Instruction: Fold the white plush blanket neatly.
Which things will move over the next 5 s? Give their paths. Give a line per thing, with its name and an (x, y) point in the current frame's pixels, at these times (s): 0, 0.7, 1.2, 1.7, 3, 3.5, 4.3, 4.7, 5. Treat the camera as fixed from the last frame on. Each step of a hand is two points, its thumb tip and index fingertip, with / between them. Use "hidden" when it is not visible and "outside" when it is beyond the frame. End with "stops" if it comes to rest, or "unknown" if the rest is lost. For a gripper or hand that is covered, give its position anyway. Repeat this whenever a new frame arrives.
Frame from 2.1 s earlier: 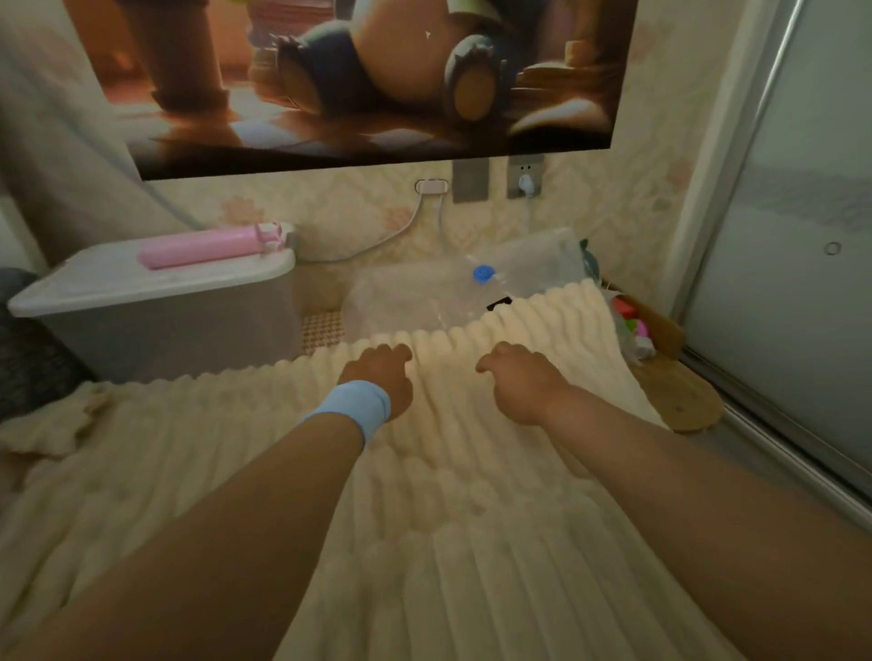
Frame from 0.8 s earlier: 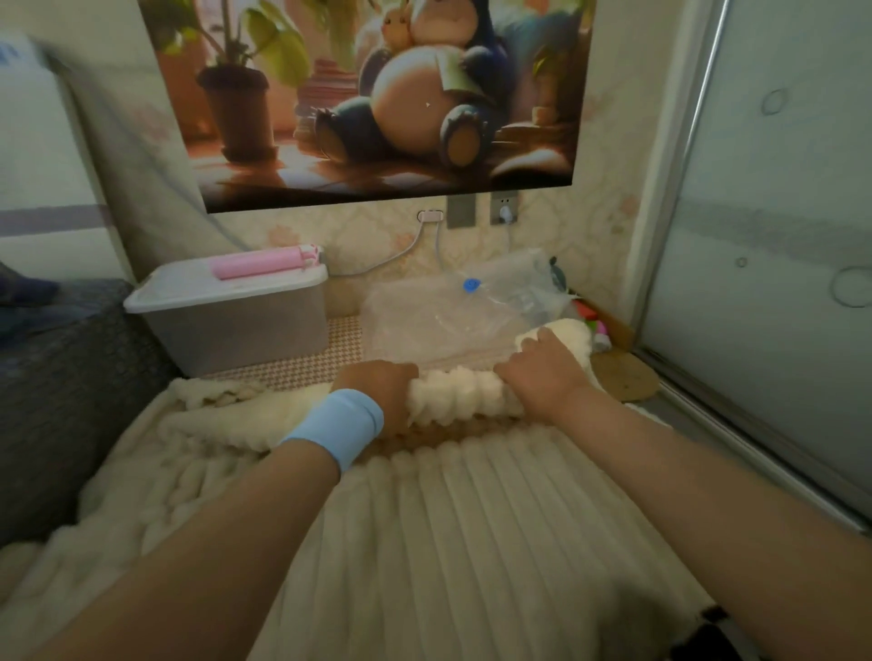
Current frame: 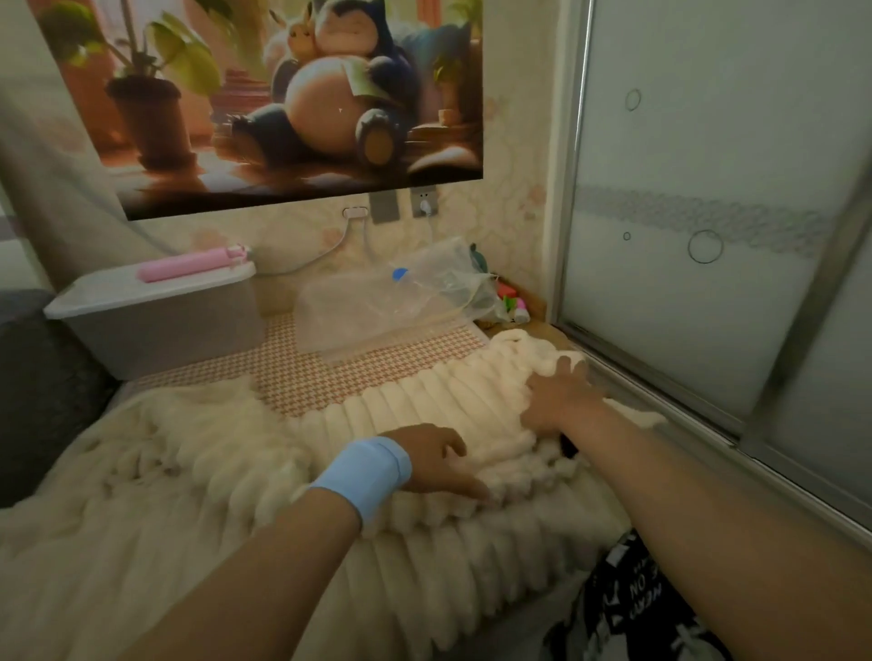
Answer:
white ribbed plush blanket: (300, 484) (346, 472) (374, 456) (421, 455) (376, 477) (360, 478) (333, 516) (335, 531) (315, 525)
left hand: (487, 490)/(458, 448) (535, 444)/(520, 455) (481, 374)/(469, 386) (482, 360)/(466, 355) (521, 478)/(531, 447) (533, 486)/(541, 482) (270, 478)/(298, 442) (220, 611)/(172, 600) (251, 488)/(254, 455)
right hand: (528, 420)/(532, 382) (591, 377)/(591, 373) (535, 339)/(533, 346) (532, 315)/(537, 322) (592, 430)/(602, 387) (553, 423)/(527, 381) (302, 499)/(299, 465) (264, 599)/(254, 597) (304, 480)/(293, 437)

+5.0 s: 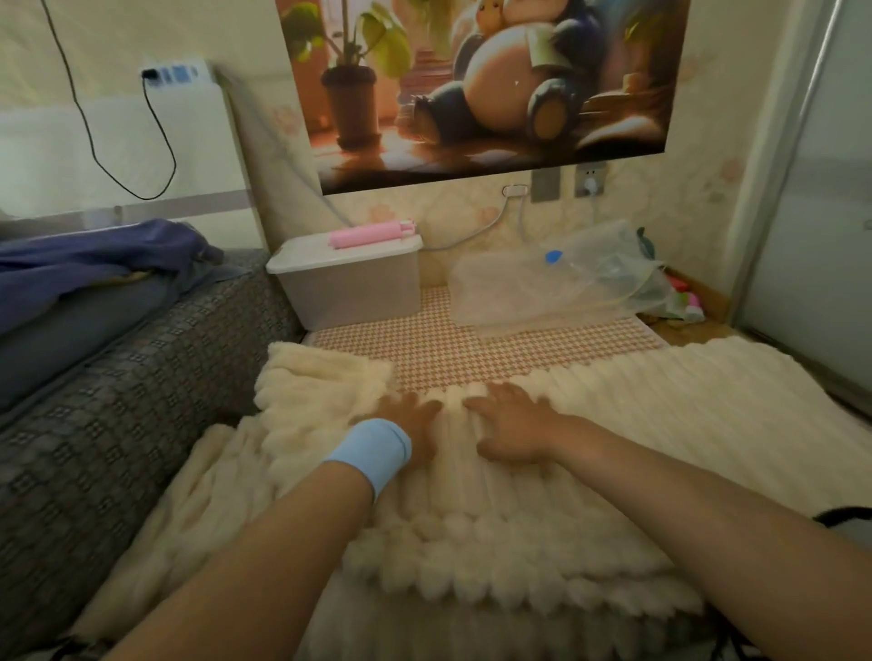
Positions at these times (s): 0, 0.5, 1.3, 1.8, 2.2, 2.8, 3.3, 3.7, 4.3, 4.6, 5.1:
white ribbed plush blanket: (484, 491) (492, 482) (487, 383) (504, 385) (487, 384) (467, 378) (449, 383) (440, 375) (450, 386) (452, 390) (439, 378)
left hand: (432, 442)/(430, 413) (448, 428)/(454, 393) (431, 310)/(436, 292) (501, 356)/(491, 341) (451, 379)/(444, 377) (329, 363)/(343, 356) (297, 412)/(310, 366) (259, 418)/(236, 407) (282, 371)/(285, 371) (290, 354)/(298, 341) (306, 372)/(303, 362)
right hand: (477, 446)/(463, 402) (576, 393)/(563, 362) (537, 315)/(529, 300) (539, 360)/(536, 345) (489, 416)/(463, 368) (344, 366)/(373, 381) (323, 453)/(297, 450) (397, 460)/(357, 453) (354, 360)/(335, 362) (334, 372)/(317, 341) (364, 355)/(348, 340)

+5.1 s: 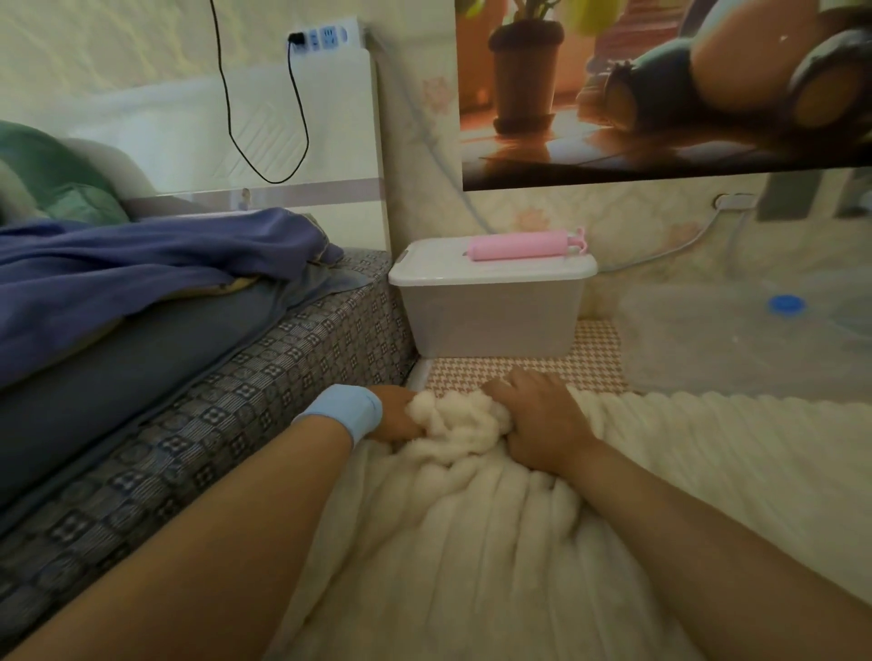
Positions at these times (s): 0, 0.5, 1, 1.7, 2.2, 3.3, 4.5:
white ribbed plush blanket: (634, 497) (647, 495) (698, 533) (703, 556) (676, 526) outside outside
left hand: (425, 440)/(419, 415) (424, 440)/(424, 394) (544, 608)/(517, 512) (648, 590)/(589, 502) (803, 589)/(754, 526) outside outside
right hand: (509, 428)/(487, 398) (481, 448)/(481, 403) (515, 543)/(504, 483) (669, 632)/(631, 577) outside outside outside

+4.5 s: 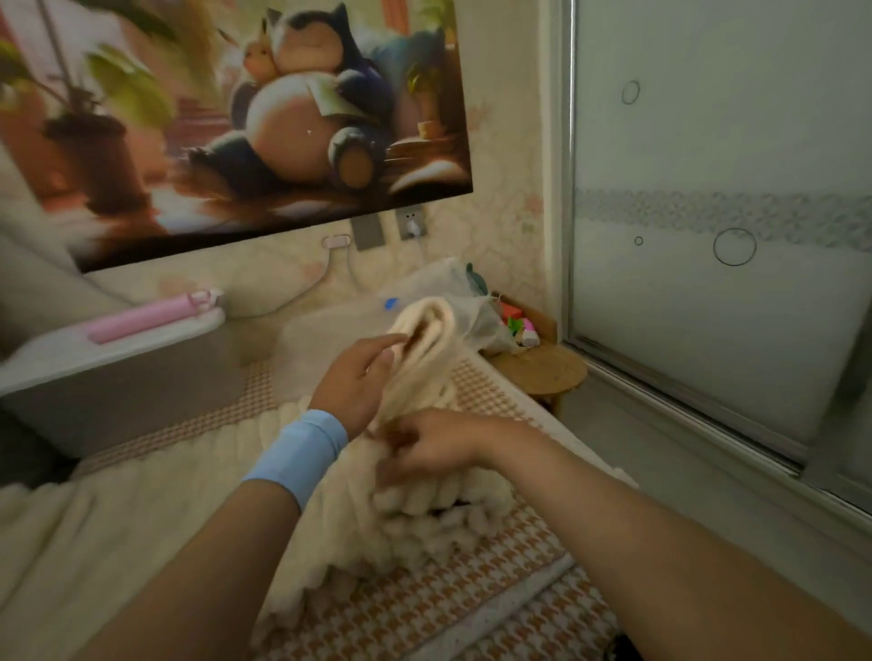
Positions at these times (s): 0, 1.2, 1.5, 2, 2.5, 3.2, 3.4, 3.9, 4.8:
white ribbed plush blanket: (300, 497) (258, 516) (286, 504) (283, 500) (214, 515) (158, 559) (149, 558) (192, 541) (256, 522)
left hand: (387, 349)/(404, 335) (333, 412)/(318, 396) (325, 326)/(326, 324) (293, 390)/(294, 387) (318, 446)/(317, 425) (293, 485)/(306, 440) (288, 519)/(293, 465) (349, 491)/(329, 452) (333, 429)/(304, 405)
right hand: (378, 471)/(371, 441) (360, 387)/(351, 382) (355, 382)/(334, 386) (332, 398)/(338, 369) (330, 435)/(321, 399) (317, 487)/(322, 462) (287, 463)/(316, 435) (352, 427)/(338, 394) (332, 435)/(336, 402)

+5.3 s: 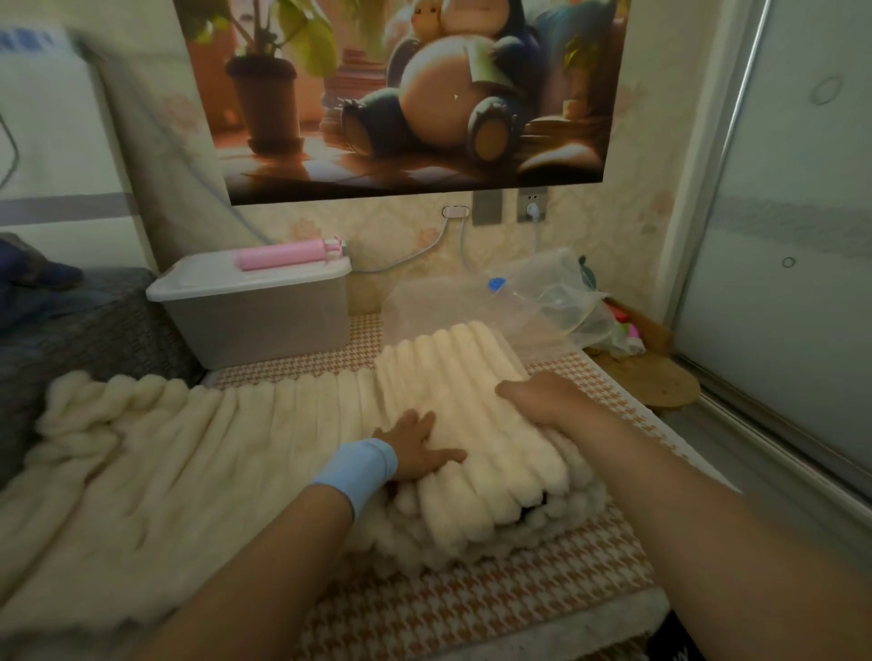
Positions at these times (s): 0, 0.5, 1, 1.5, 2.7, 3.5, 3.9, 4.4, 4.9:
white ribbed plush blanket: (347, 457) (274, 472) (230, 492) (243, 485) (420, 443) (424, 446) (423, 439) (409, 448) (422, 439)
left hand: (463, 451)/(429, 412) (311, 314)/(333, 310) (257, 403)/(245, 399) (335, 419)/(310, 388) (502, 448)/(467, 402) (389, 377)/(394, 359) (258, 428)/(262, 406) (223, 451)/(218, 444) (296, 419)/(272, 401)
right hand: (499, 384)/(522, 386) (366, 346)/(353, 357) (281, 423)/(294, 397) (349, 418)/(347, 378) (457, 373)/(458, 328) (437, 379)/(440, 344) (289, 530)/(283, 440) (258, 459)/(267, 469) (297, 440)/(330, 391)

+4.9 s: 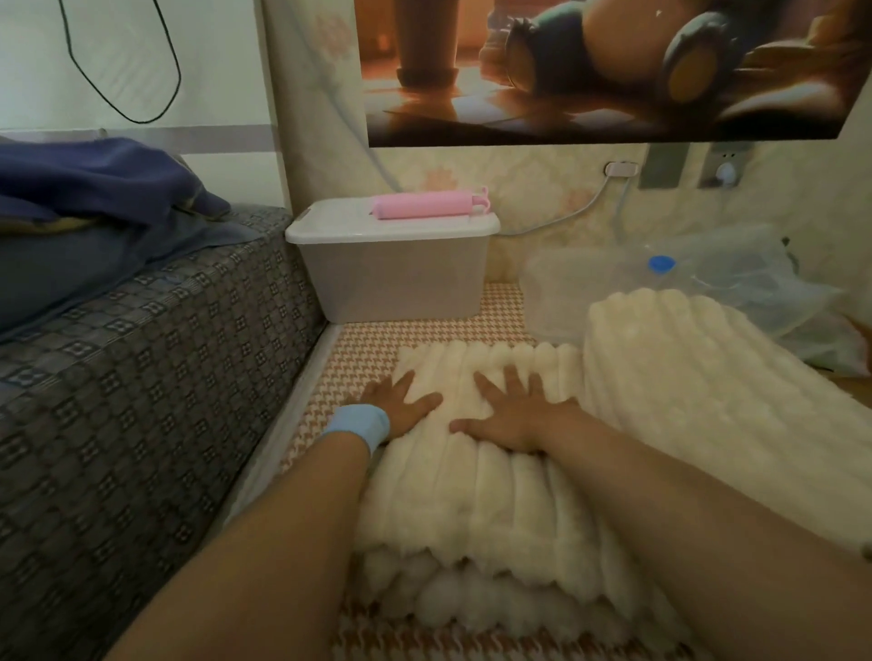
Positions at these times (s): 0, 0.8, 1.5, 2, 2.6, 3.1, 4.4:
white ribbed plush blanket: (593, 450) (618, 459) (629, 467) (627, 459) (478, 449) (449, 449) (447, 437)
left hand: (440, 398)/(409, 371) (471, 446)/(455, 404) (790, 443)/(734, 385) (678, 463)/(637, 421) (482, 386)/(467, 347) (432, 333)/(428, 309) (432, 369)/(414, 338)
right hand: (449, 425)/(479, 371) (509, 521)/(506, 466) (797, 424)/(782, 379) (803, 335)/(769, 349) (511, 380)/(511, 318) (443, 439)/(434, 382) (452, 379)/(471, 340)

